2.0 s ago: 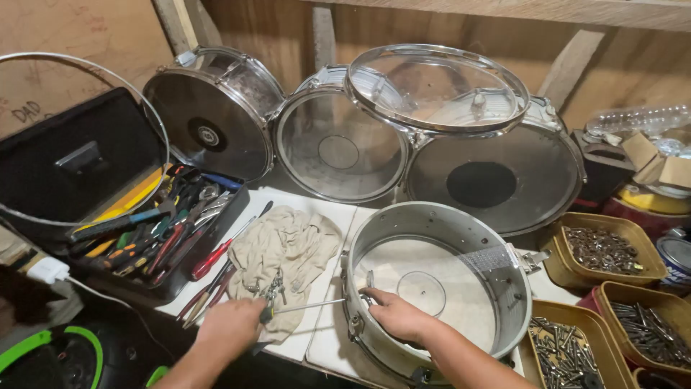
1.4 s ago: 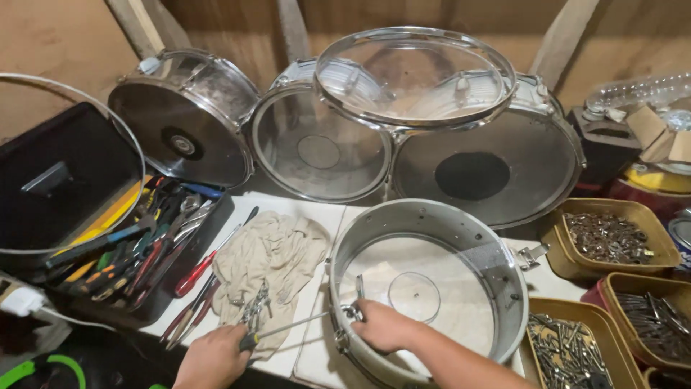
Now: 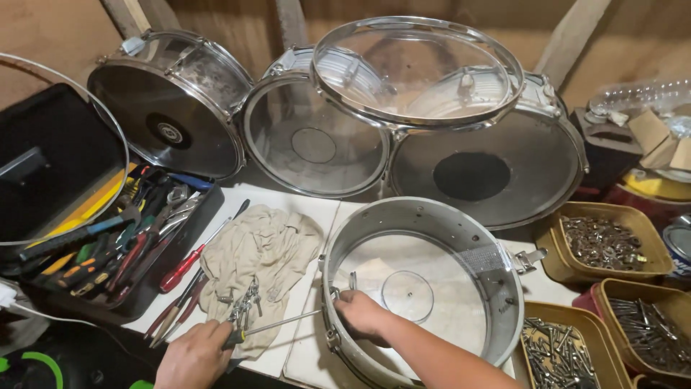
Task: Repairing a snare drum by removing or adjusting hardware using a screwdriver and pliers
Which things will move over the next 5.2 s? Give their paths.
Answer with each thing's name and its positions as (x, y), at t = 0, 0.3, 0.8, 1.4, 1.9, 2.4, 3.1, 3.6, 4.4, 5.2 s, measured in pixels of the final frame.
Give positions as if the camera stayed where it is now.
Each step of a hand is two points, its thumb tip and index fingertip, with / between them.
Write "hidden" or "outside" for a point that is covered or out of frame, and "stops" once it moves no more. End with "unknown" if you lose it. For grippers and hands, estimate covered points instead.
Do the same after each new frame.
long screwdriver with black and yellow handle: (259, 330) (261, 323) (261, 327) (390, 293) (364, 247) (312, 252) (267, 299) (286, 293) (327, 252) (325, 251)
small dark-handled pliers: (339, 297) (341, 296) (376, 296) (363, 283) (358, 289) (360, 280) (342, 278) (342, 281) (344, 284) (345, 288)
left hand: (225, 347)/(223, 340) (230, 345)/(224, 333) (233, 350)/(227, 332) (373, 317)/(367, 293) (347, 280)/(339, 288) (324, 278)/(310, 292) (278, 326)/(271, 345) (296, 320)/(286, 323) (330, 272)/(319, 291) (332, 271)/(319, 287)
right hand: (334, 300)/(341, 294) (332, 298)/(331, 309) (368, 286)/(367, 297) (353, 267)/(359, 289) (360, 283)/(350, 280) (353, 276)/(366, 286) (338, 274)/(347, 288) (338, 292)/(341, 292) (346, 301)/(348, 293) (337, 283)/(349, 299)

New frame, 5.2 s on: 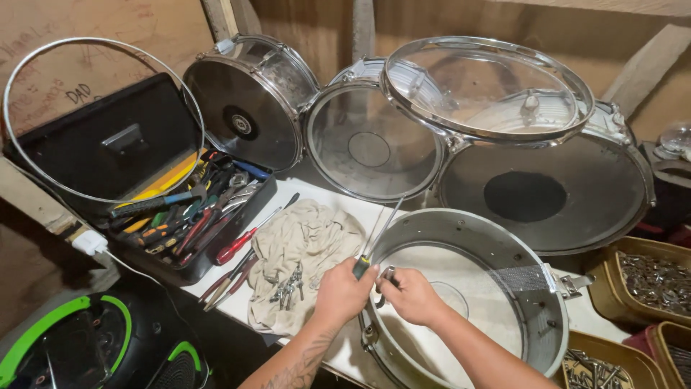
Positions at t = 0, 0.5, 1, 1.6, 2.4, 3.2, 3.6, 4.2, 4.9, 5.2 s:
long screwdriver with black and yellow handle: (371, 247) (294, 286) (295, 330) (292, 355) (287, 346) (293, 341) (290, 346) (287, 345) (288, 337) (287, 338)
small dark-handled pliers: (385, 285) (387, 285) (383, 293) (375, 302) (374, 304) (376, 306) (378, 313) stops
left hand: (376, 266)/(362, 280) (286, 323)/(280, 308) (276, 357)/(278, 329) (270, 373)/(273, 354) (264, 360)/(266, 346) (279, 357)/(259, 343) (272, 379)/(260, 356) (252, 356)/(246, 350) (240, 338)/(236, 332) (239, 336)/(236, 334)
right hand: (379, 279)/(389, 296) (380, 283)/(383, 295) (370, 277)/(395, 303) (378, 275)/(374, 310) (378, 273)/(373, 314) (378, 278)/(372, 315) (384, 302)/(378, 326) stops

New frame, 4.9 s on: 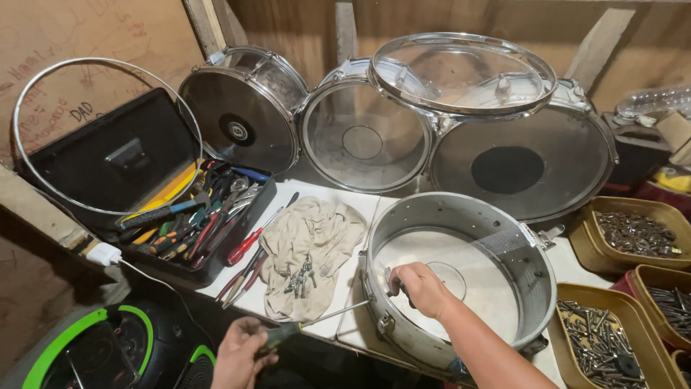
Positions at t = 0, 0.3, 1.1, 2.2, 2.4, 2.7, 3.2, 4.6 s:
long screwdriver with black and yellow handle: (308, 323) (307, 323) (308, 323) (295, 322) (292, 325) (295, 322) (303, 323) (306, 324)
small dark-handled pliers: (395, 284) (395, 283) (397, 283) (405, 290) (413, 292) (402, 283) (395, 295) (393, 288)
left hand: (262, 329)/(258, 325) (262, 326)/(258, 325) (262, 338)/(262, 327) (240, 313)/(247, 325) (244, 333)/(246, 325) (250, 318)/(252, 324) (257, 324)/(258, 328) (262, 341)/(261, 326)
right hand: (400, 271)/(395, 295) (400, 271)/(396, 295) (401, 270)/(396, 295) (404, 265)/(420, 288) (414, 268)/(422, 294) (392, 276)/(406, 297) (380, 281)/(399, 301) (389, 296)/(386, 299)

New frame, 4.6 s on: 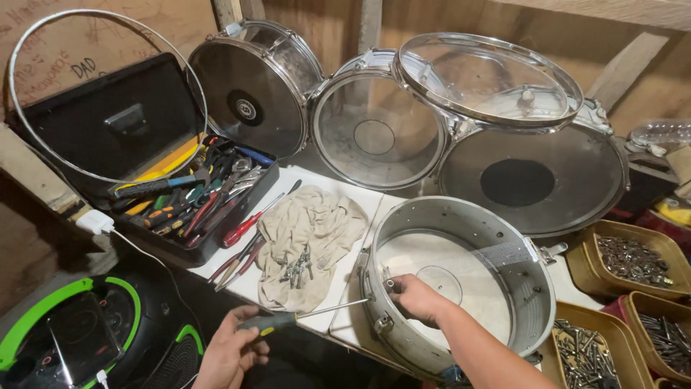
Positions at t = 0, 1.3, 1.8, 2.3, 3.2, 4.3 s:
long screwdriver with black and yellow handle: (302, 316) hidden hidden (280, 295) (333, 277) (346, 271)
small dark-handled pliers: (393, 289) (296, 311) hidden hidden hidden hidden
right hand: (388, 296)/(384, 299) (309, 316)/(307, 311) outside/(630, 367) outside (377, 268)/(373, 277) (376, 266)/(374, 273)

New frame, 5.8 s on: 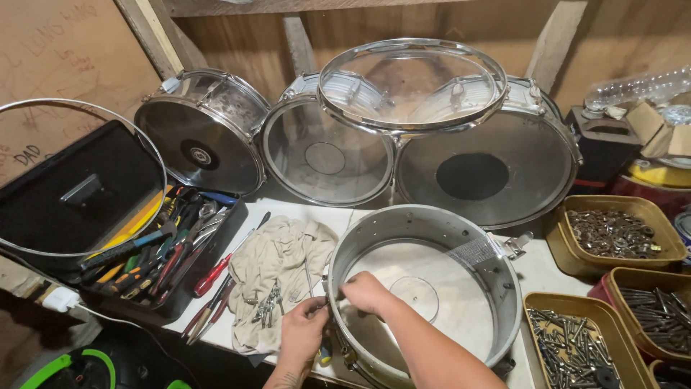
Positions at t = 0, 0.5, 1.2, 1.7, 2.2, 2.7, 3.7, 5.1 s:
left hand: (327, 309)/(331, 301) (328, 309)/(330, 301) (330, 309)/(325, 305) (331, 319)/(325, 314) (332, 320)/(327, 314) (333, 317)/(327, 313) (327, 312)/(331, 311) (325, 314)/(325, 308)
right hand: (342, 289)/(340, 299) (342, 281)/(335, 291) (345, 322)/(350, 327) (346, 298)/(343, 314) (353, 300)/(349, 315) (357, 306)/(357, 318) (340, 297)/(344, 301) (344, 297)/(340, 305)

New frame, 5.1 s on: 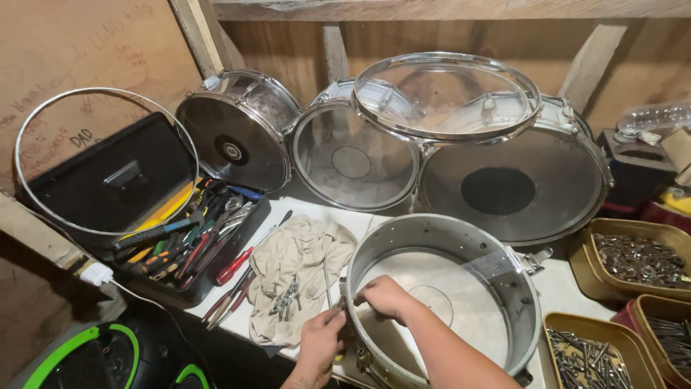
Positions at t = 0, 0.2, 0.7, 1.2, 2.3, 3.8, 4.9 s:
left hand: (343, 312)/(343, 306) (343, 311)/(345, 306) (345, 313)/(345, 305) (343, 310)/(348, 313) (345, 314)/(350, 319) (345, 316)/(345, 327) (350, 332)/(350, 335)
right hand: (362, 297)/(358, 304) (354, 297)/(364, 301) (353, 299)/(353, 306) (369, 323)/(372, 327) (369, 324)/(364, 326) (363, 314)/(368, 320) (370, 324)/(377, 316)

